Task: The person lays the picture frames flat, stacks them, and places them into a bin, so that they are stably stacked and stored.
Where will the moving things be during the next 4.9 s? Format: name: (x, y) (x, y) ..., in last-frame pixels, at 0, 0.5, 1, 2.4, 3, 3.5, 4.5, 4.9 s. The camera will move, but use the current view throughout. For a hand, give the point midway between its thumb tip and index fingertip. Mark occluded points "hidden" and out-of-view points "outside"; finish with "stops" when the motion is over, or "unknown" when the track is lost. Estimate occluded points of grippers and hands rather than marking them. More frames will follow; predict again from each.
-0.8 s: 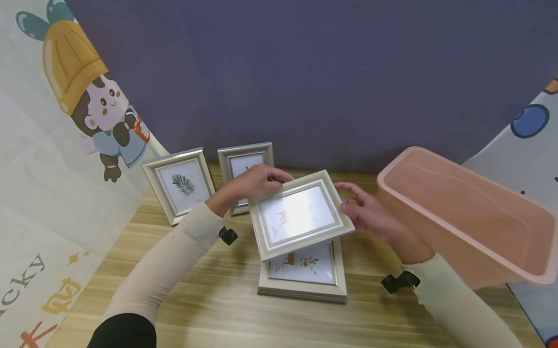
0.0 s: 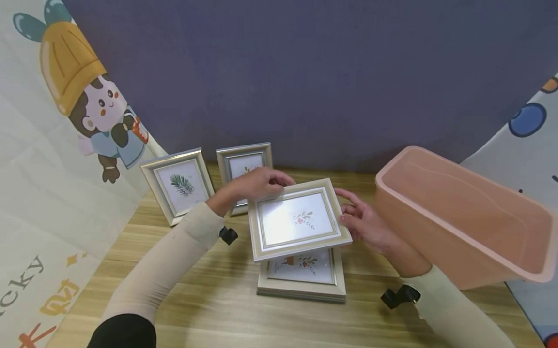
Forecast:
cream picture frame with deer print: (298, 218) (302, 214) (307, 211) (309, 209) (310, 210) (311, 211) (305, 228) (303, 238)
left hand: (291, 187) (285, 185) (272, 182) (273, 182) (271, 175) (271, 180) (268, 201) (268, 210)
right hand: (337, 204) (343, 203) (350, 201) (354, 202) (355, 203) (355, 204) (349, 223) (345, 234)

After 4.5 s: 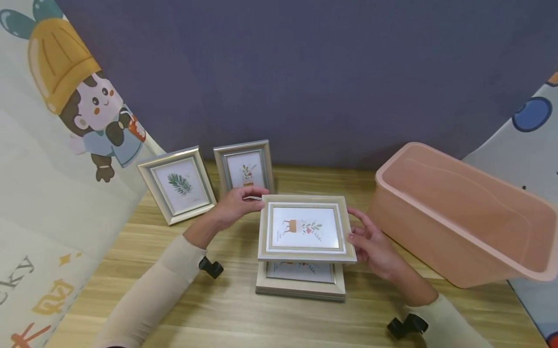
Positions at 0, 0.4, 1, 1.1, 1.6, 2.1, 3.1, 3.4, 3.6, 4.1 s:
cream picture frame with deer print: (305, 227) (303, 237) (304, 249) (304, 250) (302, 252) (301, 254) (294, 264) stops
left hand: (267, 200) (268, 209) (270, 219) (270, 220) (270, 222) (270, 224) (243, 199) (225, 185) (218, 181) (218, 183)
right hand: (349, 221) (346, 233) (347, 245) (346, 246) (345, 252) (343, 252) (348, 220) (339, 199) (328, 186) (307, 155)

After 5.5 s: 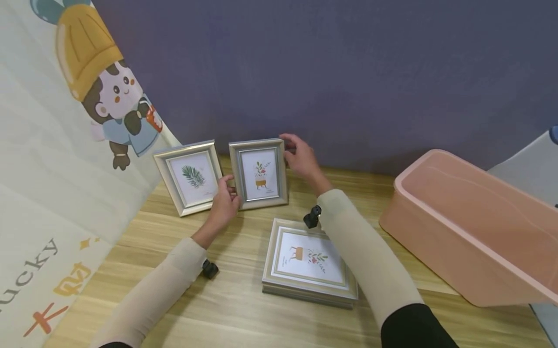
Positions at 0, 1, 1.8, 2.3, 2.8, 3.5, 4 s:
silver-gray picture frame with deer print: (259, 174) (256, 174) (270, 172) (277, 176) (283, 186) (294, 208) (305, 208)
left hand: (236, 187) (231, 186) (237, 177) (239, 172) (246, 176) (258, 186) (257, 190)
right hand: (283, 143) (284, 144) (306, 147) (320, 158) (330, 177) (342, 203) (354, 210)

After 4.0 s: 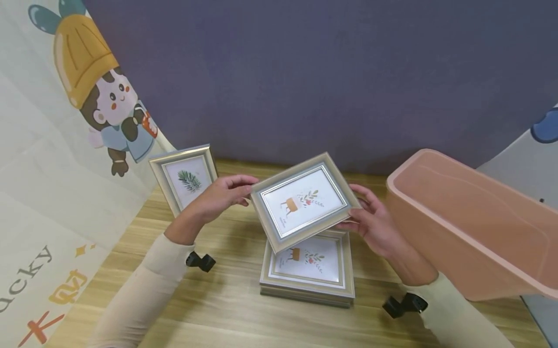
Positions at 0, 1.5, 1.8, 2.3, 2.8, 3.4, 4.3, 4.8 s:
silver-gray picture frame with deer print: (304, 201) (311, 227) (313, 226) (313, 224) (312, 224) (313, 225) stops
left hand: (257, 187) (270, 193) (270, 193) (270, 189) (274, 184) (272, 190) (272, 190) (275, 194)
right hand: (351, 200) (360, 222) (362, 221) (363, 219) (365, 219) (366, 220) (365, 222) (365, 227)

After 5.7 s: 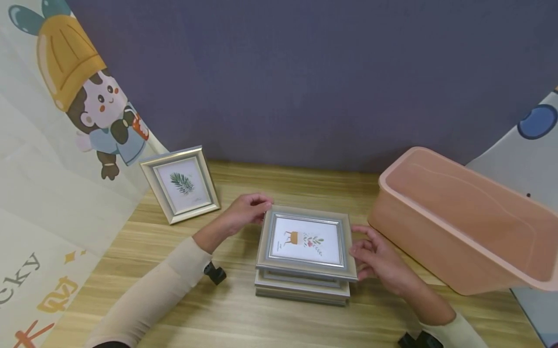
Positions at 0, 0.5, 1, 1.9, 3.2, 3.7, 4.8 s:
left hand: (273, 205) (274, 211) (274, 213) (263, 202) (151, 172) (132, 183) (162, 200)
right hand: (353, 241) (351, 247) (349, 248) (352, 236) (291, 150) (249, 146) (213, 166)

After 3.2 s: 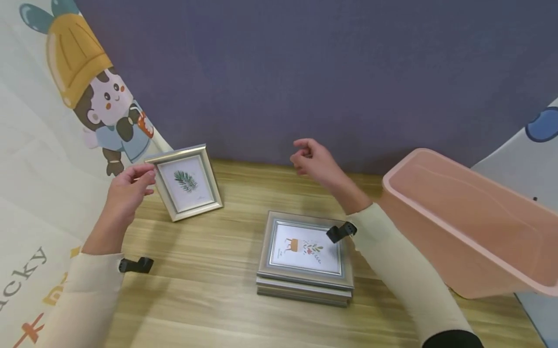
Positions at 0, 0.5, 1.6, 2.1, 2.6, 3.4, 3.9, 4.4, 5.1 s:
gold picture frame with leaf print: (185, 182) (185, 182) (185, 182) (185, 181) (186, 179) (186, 170) (197, 166) (218, 164) (253, 170)
left hand: (155, 170) (137, 180) (166, 197) (167, 197) (167, 195) (166, 185) (174, 180) (191, 176) (220, 172)
right hand: (294, 150) (252, 145) (216, 165) (214, 165) (215, 162) (219, 153) (231, 150) (255, 150) (294, 161)

